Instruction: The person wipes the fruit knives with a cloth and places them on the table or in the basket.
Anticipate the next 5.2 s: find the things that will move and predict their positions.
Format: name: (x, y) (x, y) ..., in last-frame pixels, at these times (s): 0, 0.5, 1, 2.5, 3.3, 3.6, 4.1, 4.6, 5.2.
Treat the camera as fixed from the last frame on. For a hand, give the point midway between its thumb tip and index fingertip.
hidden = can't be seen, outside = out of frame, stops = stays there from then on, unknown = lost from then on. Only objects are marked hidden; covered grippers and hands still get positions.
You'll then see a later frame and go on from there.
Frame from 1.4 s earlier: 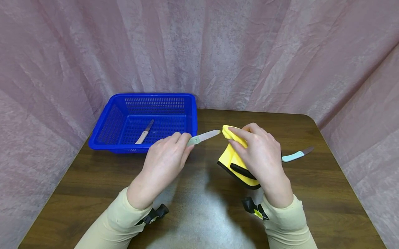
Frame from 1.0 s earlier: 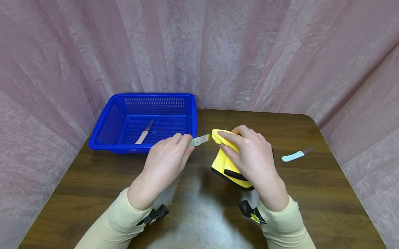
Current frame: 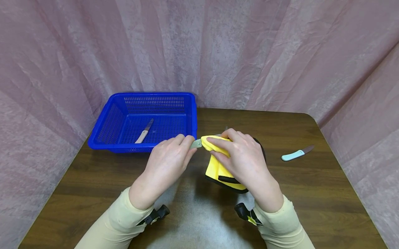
green-handled fruit knife: (198, 143) (198, 144) (199, 143) (197, 141) (196, 139) (195, 139) stops
yellow cloth with black trim: (219, 166) (220, 166) (222, 165) (227, 161) (230, 160) stops
left hand: (192, 147) (192, 148) (192, 147) (190, 145) (188, 143) (188, 142) stops
right hand: (209, 146) (210, 146) (212, 144) (220, 140) (223, 137) stops

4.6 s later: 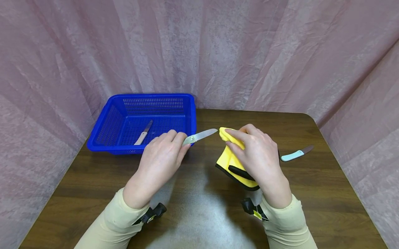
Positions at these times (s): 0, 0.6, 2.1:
green-handled fruit knife: (193, 138) (192, 137) (158, 120)
yellow cloth with black trim: (231, 159) (230, 160) (217, 161)
left hand: (185, 142) (185, 142) (151, 127)
right hand: (225, 137) (224, 138) (207, 141)

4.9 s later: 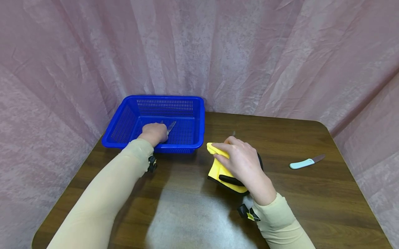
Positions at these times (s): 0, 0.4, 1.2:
left hand: (161, 136) (161, 137) (164, 128)

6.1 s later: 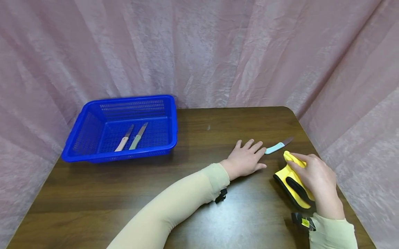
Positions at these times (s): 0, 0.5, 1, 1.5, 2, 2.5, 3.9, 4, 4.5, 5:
light blue-handled fruit knife: (279, 146) (279, 146) (273, 145) (255, 144) (236, 146) (223, 147) (204, 151) stops
yellow cloth with black trim: (292, 178) (294, 178) (290, 176) (281, 172) (269, 171) (256, 169) (240, 164) stops
left hand: (263, 157) (270, 161) (263, 161) (246, 160) (227, 162) (214, 165) (197, 157) (198, 156) (199, 155) (197, 152)
right hand: (287, 157) (288, 157) (284, 156) (274, 152) (260, 151) (246, 150) (229, 145) stops

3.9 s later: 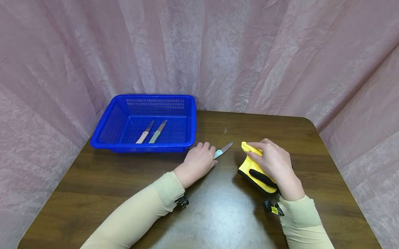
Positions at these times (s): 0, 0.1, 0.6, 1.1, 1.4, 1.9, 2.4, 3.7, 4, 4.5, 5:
light blue-handled fruit knife: (219, 152) (220, 152) (221, 152) (221, 153) (224, 151) (220, 147) (208, 141) (200, 137) stops
yellow cloth with black trim: (255, 169) (255, 169) (255, 169) (255, 169) (255, 169) (255, 167) (246, 164) (219, 158) (219, 159) (219, 159) (222, 158)
left hand: (212, 158) (213, 157) (214, 156) (212, 152) (214, 151) (212, 149) (201, 144) (195, 139) stops
right hand: (245, 149) (245, 149) (245, 149) (246, 150) (246, 149) (246, 145) (237, 142) (211, 138) (210, 139) (211, 140) (213, 138)

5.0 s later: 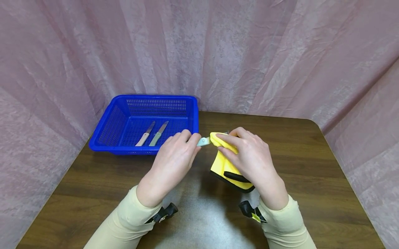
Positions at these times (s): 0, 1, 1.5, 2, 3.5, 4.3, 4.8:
yellow cloth with black trim: (226, 163) (232, 161) (235, 159) (237, 158) (222, 166) (223, 166) (228, 163)
right hand: (217, 142) (223, 139) (226, 137) (228, 136) (213, 145) (215, 144) (219, 141)

